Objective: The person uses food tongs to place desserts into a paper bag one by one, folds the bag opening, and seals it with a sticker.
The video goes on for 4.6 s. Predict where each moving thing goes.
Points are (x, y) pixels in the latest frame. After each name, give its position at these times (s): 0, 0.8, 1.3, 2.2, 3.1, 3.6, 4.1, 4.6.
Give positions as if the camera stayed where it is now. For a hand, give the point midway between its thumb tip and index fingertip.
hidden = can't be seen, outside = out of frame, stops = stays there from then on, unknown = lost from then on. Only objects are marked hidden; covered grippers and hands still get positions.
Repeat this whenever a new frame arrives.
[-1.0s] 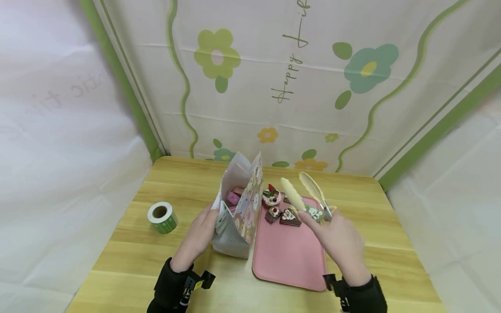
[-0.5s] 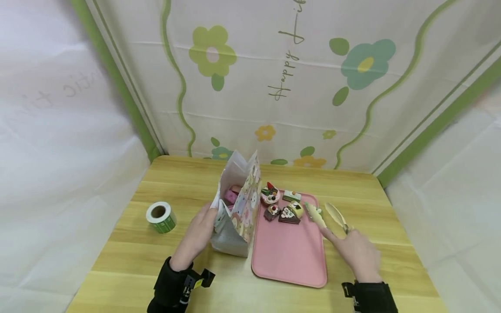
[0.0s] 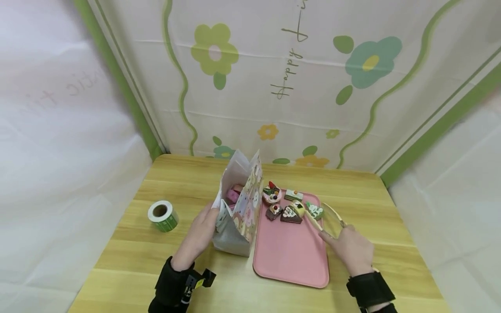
cream food tongs: (324, 223) (324, 226) (323, 227) (319, 225) (314, 205) (287, 188) (265, 181) (272, 178)
green cake slice: (315, 210) (314, 210) (314, 207) (311, 200) (300, 176) (267, 158) (243, 159) (250, 171)
right hand: (333, 241) (331, 244) (329, 243) (324, 246) (320, 229) (297, 210) (279, 206) (287, 199)

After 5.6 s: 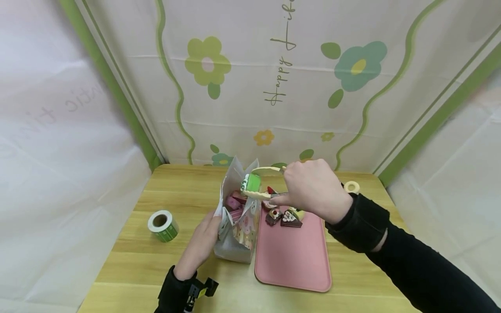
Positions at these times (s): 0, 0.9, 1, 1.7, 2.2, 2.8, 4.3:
cream food tongs: (271, 183) (269, 176) (278, 178) (311, 232) (306, 239) (298, 231) (302, 226)
chocolate cake slice: (290, 220) (290, 220) (290, 220) (290, 220) (290, 220) (286, 220) (291, 209)
right hand: (285, 198) (288, 193) (296, 195) (320, 253) (311, 261) (302, 251) (305, 246)

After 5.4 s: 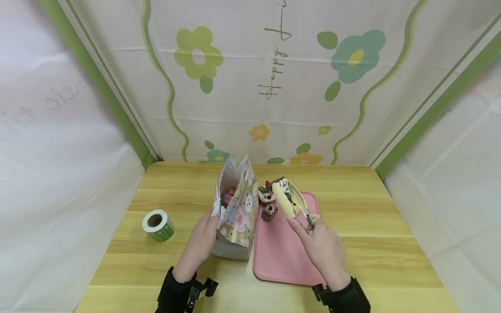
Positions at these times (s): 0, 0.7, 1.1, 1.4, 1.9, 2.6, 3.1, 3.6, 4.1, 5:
cream food tongs: (298, 208) (285, 193) (258, 184) (252, 181) (255, 182) (255, 182) (291, 185) (316, 210) (314, 215) (305, 217)
chocolate cake slice: (284, 189) (271, 173) (241, 167) (234, 169) (239, 178) hidden hidden hidden hidden hidden
right hand: (301, 231) (292, 217) (268, 206) (267, 204) (269, 200) (271, 199) (302, 208) (322, 229) (322, 235) (312, 232)

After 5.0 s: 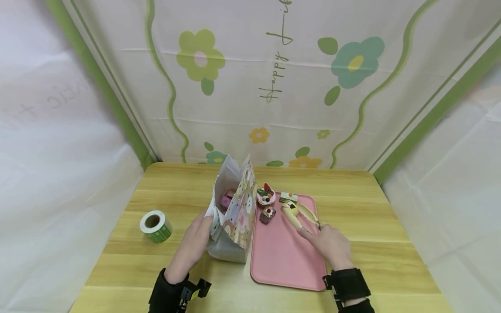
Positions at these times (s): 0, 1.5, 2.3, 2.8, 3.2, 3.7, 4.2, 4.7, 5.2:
cream food tongs: (304, 220) (302, 221) (303, 224) (306, 224) (309, 223) (311, 217) (302, 197) (268, 185) (261, 179)
yellow cake roll: (290, 209) (291, 208) (292, 208) (296, 206) (298, 205) (298, 197) (286, 174) (242, 163) (235, 173)
left hand: (212, 212) (212, 212) (214, 214) (213, 214) (213, 213) (210, 211) (203, 209) (199, 211) (195, 211)
right hand: (310, 235) (308, 241) (309, 243) (312, 245) (315, 245) (318, 241) (314, 227) (283, 211) (277, 196)

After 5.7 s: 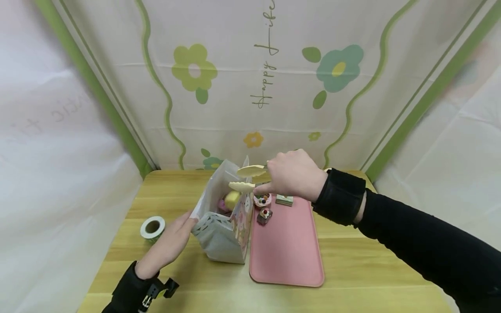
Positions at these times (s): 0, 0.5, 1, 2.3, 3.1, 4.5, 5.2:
cream food tongs: (256, 178) (255, 178) (281, 176) (271, 226) (274, 225) (291, 221) (296, 216)
chocolate cake roll with cherry: (265, 216) (265, 216) (265, 216) (265, 216) (267, 213) (281, 203) (284, 195)
left hand: (195, 214) (197, 214) (195, 216) (201, 216) (203, 215) (205, 215) (209, 215)
right hand: (270, 189) (267, 190) (291, 194) (277, 244) (281, 243) (297, 244) (301, 236)

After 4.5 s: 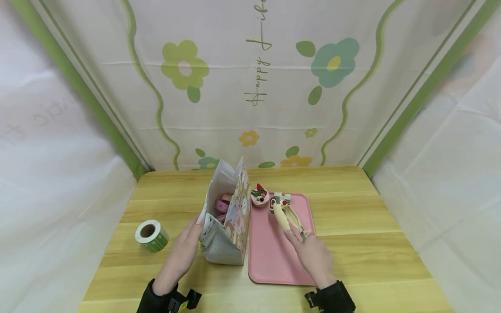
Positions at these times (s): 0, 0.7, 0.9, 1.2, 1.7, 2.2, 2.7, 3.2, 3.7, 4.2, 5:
cream food tongs: (289, 221) (293, 215) (294, 213) (293, 210) (288, 202) (273, 196) (252, 196) (248, 194) (248, 194) (251, 192) (300, 203)
chocolate cake roll with cherry: (278, 203) (281, 194) (281, 191) (279, 188) (274, 179) (257, 173) (231, 175) (229, 175) (228, 176) (219, 214) (219, 214)
right hand: (295, 244) (299, 237) (300, 235) (300, 233) (296, 226) (284, 224) (263, 222) (260, 217) (261, 215) (265, 214) (311, 220)

